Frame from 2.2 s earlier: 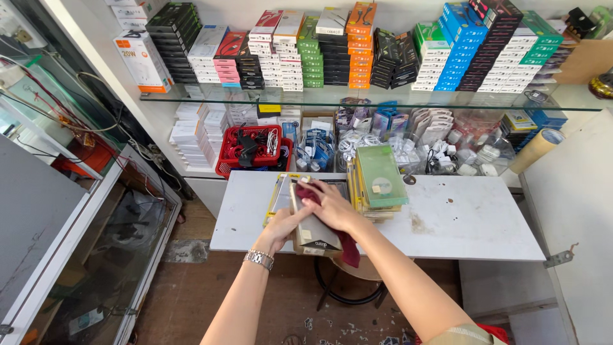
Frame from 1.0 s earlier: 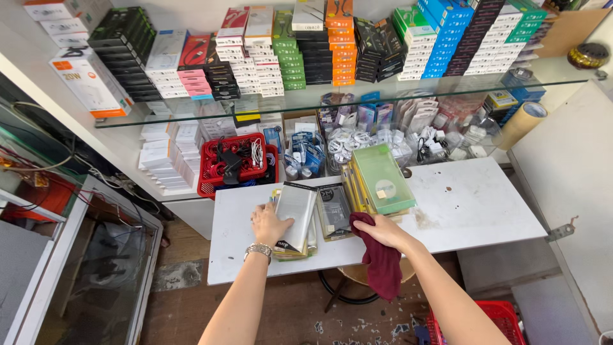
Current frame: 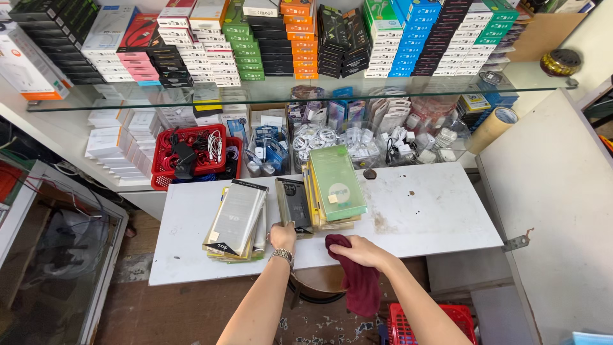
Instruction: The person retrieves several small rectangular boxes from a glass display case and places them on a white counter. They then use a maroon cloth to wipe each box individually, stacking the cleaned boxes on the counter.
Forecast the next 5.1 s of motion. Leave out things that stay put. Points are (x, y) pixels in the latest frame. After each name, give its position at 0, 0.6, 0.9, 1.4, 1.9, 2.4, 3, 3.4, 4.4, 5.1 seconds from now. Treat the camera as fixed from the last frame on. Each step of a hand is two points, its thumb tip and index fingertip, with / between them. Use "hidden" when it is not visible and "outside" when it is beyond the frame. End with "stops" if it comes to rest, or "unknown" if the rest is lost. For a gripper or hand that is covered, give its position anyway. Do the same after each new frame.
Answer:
maroon cloth: (358, 278) (292, 248) (295, 261) (281, 221) (274, 258) (247, 238) (303, 263) (259, 250) (333, 223) (380, 216)
clear box with dark grey insert: (294, 205) (286, 208) (264, 241) (259, 275) (210, 226) (210, 220) (250, 211) (238, 206) stops
left hand: (291, 223)/(285, 226) (277, 238)/(274, 236) (256, 247)/(252, 234) (264, 252)/(262, 226) (213, 212)/(210, 203) (218, 216)/(222, 210) (245, 201)/(230, 186) (233, 201)/(235, 201) (315, 175)/(337, 179) (322, 176)/(318, 171)
right hand: (332, 249)/(339, 253) (275, 235)/(275, 211) (277, 213)/(280, 195) (249, 203)/(249, 186) (247, 216)/(251, 219) (243, 207)/(248, 194) (289, 226)/(291, 224) (246, 207)/(248, 212) (334, 199)/(340, 184) (368, 185)/(365, 178)

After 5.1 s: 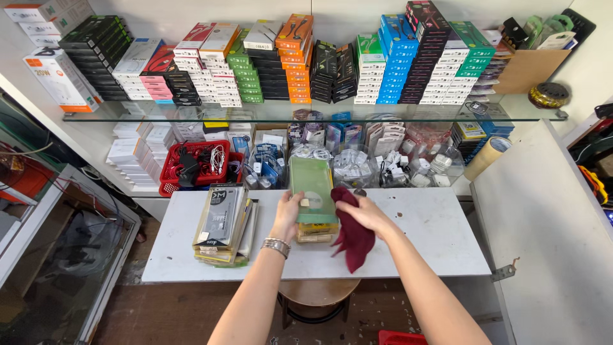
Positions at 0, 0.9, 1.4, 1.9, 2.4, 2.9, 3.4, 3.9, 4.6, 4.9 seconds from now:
maroon cloth: (353, 232) (316, 253) (305, 219) (312, 243) (346, 246) (355, 248) (328, 210) (358, 222) (336, 214) (354, 225)
green translucent box: (313, 191) (290, 191) (289, 237) (226, 212) (214, 215) stops
yellow-edged clear box: hidden (302, 197) (302, 197) (302, 197) (302, 197) (316, 204) (304, 192) (306, 203) (316, 232) (318, 220)
left hand: (302, 192)/(301, 189) (301, 206)/(297, 196) (290, 237)/(296, 207) (218, 218)/(213, 203) (285, 204)/(281, 194) (313, 204)/(313, 210) (306, 196)/(314, 191) (303, 202)/(309, 197) (316, 218)/(322, 208) (313, 214)/(318, 203)
right hand: (341, 201)/(342, 196) (315, 217)/(316, 198) (296, 187)/(301, 168) (318, 198)/(315, 200) (353, 201)/(346, 211) (353, 205)/(345, 220) (307, 212)/(310, 196) (363, 178)/(365, 181) (318, 190)/(321, 173) (347, 178)/(349, 180)

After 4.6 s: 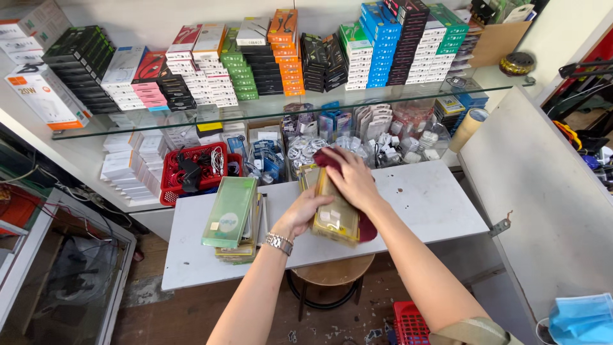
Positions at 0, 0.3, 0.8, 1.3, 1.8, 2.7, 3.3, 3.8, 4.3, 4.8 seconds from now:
maroon cloth: (350, 192) (364, 202) (342, 231) (366, 216) (359, 221) (341, 206) (363, 220) (350, 200) (352, 207) (362, 227)
yellow-edged clear box: (336, 209) (337, 197) (313, 186) (286, 199) (282, 215) stops
yellow-edged clear box: (307, 179) (307, 179) (307, 179) (307, 179) (308, 174) (327, 211) (334, 231) (303, 194) (311, 199) (281, 209)
left hand: (331, 198)/(334, 189) (328, 195)/(329, 185) (304, 186)/(302, 180) (284, 203)/(272, 197) (294, 199)/(287, 197) (314, 203)/(316, 197) (331, 221)/(326, 202) (295, 192)/(289, 189) (294, 197)/(297, 194) (280, 218)/(260, 204)
right hand: (330, 171)/(329, 155) (353, 158)/(353, 161) (325, 191)/(317, 195) (354, 181)/(353, 190) (340, 193)/(341, 201) (325, 197)/(329, 176) (346, 179)/(351, 174) (342, 187)/(341, 177) (352, 174)/(349, 174) (362, 192)/(357, 192)

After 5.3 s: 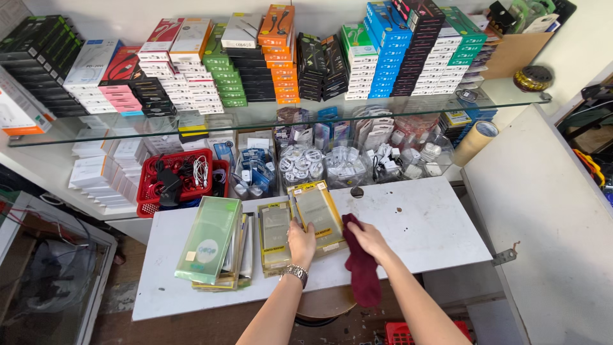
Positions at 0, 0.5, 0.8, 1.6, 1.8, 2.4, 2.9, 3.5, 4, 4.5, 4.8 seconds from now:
maroon cloth: (361, 264) (348, 236) (340, 250) (360, 261) (341, 250) (357, 244) (344, 259) (358, 260) (362, 260) (343, 257) (326, 261)
yellow-edged clear box: (315, 215) (319, 215) (309, 222) (319, 261) (328, 282) (331, 290) (323, 245) (273, 250) (275, 226) (269, 241) (269, 241)
yellow-edged clear box: hidden hidden hidden hidden (309, 219) (309, 219) (309, 219) (309, 219) (309, 219) (303, 217) (298, 232)
left hand: (310, 223)/(295, 217) (312, 211)/(321, 207) (311, 213)/(319, 208) (317, 236)/(318, 224) (329, 244)/(329, 223) (322, 253)/(327, 242) (307, 234)/(311, 222) (275, 244)/(255, 227) (296, 228)/(283, 217) (305, 224)/(304, 219) (300, 233)/(314, 230)
right hand: (350, 223)/(351, 226) (322, 241)/(323, 223) (339, 242)/(337, 220) (361, 212)/(358, 211) (328, 227)/(331, 204) (346, 208)/(340, 205) (330, 210)/(317, 219) (348, 230)/(348, 233) (343, 227)/(349, 223) (325, 234)/(334, 233) (302, 232)/(321, 202)

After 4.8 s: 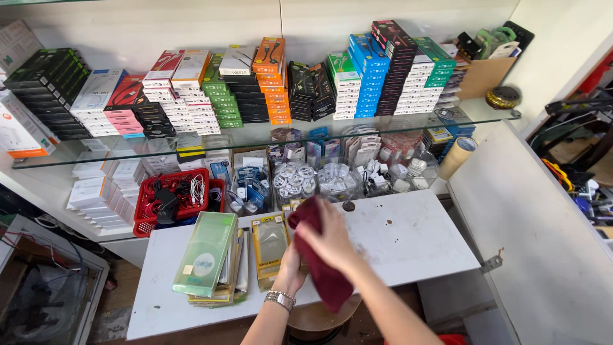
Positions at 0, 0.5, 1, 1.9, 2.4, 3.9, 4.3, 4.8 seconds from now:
maroon cloth: (321, 257) (319, 262) (329, 252) (325, 240) (313, 251) (319, 246) (340, 267) (360, 270)
yellow-edged clear box: (295, 225) (295, 248) (303, 277) (307, 236) (272, 208) (286, 212) (317, 228) (275, 241)
left hand: (296, 234)/(309, 232) (306, 247)/(303, 232) (311, 253)/(307, 232) (312, 232)/(299, 215) (269, 203)/(260, 199) (286, 212)/(282, 208) (312, 223)/(302, 215) (277, 244)/(250, 221)
right hand: (299, 229)/(316, 203) (321, 223)/(326, 204) (303, 211)/(309, 199) (322, 197)/(328, 196) (309, 211)/(311, 207) (328, 253)/(313, 225) (339, 221)/(334, 220) (349, 231)/(348, 233)

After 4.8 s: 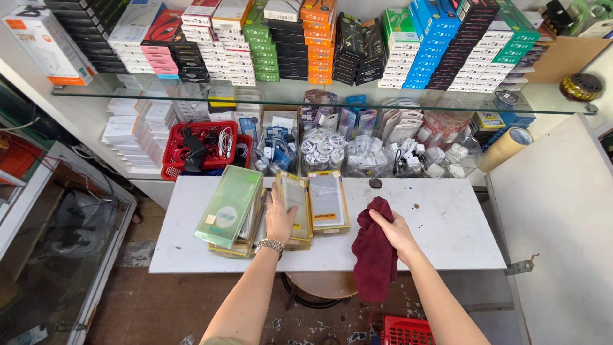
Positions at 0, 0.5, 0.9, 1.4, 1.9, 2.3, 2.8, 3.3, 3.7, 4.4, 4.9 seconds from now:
maroon cloth: (374, 252) (353, 255) (364, 242) (382, 245) (331, 249) (366, 242) (376, 246) (368, 228) (346, 242) (386, 239) (356, 243)
yellow-edged box with white insert: (327, 200) (324, 198) (343, 193) (328, 194) (318, 198) (342, 230) (333, 242) (287, 206) (281, 210) stops
yellow-edged box with pink sticker: hidden hidden hidden hidden hidden (329, 191) (329, 191) (329, 191) (319, 192) (345, 199) (328, 204)
left hand: (294, 209)/(272, 182) (323, 212)/(306, 197) (330, 191)/(332, 193) (327, 192)/(337, 193) (315, 194)/(319, 190) (340, 224)/(339, 205) (327, 233)/(323, 210) (282, 203)/(281, 177) (319, 228)/(315, 208) (340, 196)/(340, 196) (332, 200)/(334, 197)
right hand: (371, 211)/(369, 212) (342, 217)/(344, 218) (361, 216)/(358, 217) (334, 226)/(331, 204) (324, 241)/(324, 223) (367, 216)/(365, 197) (384, 199)/(385, 199) (361, 187)/(366, 189) (332, 211)/(337, 215) (381, 199)/(378, 206) (360, 213)/(367, 201)

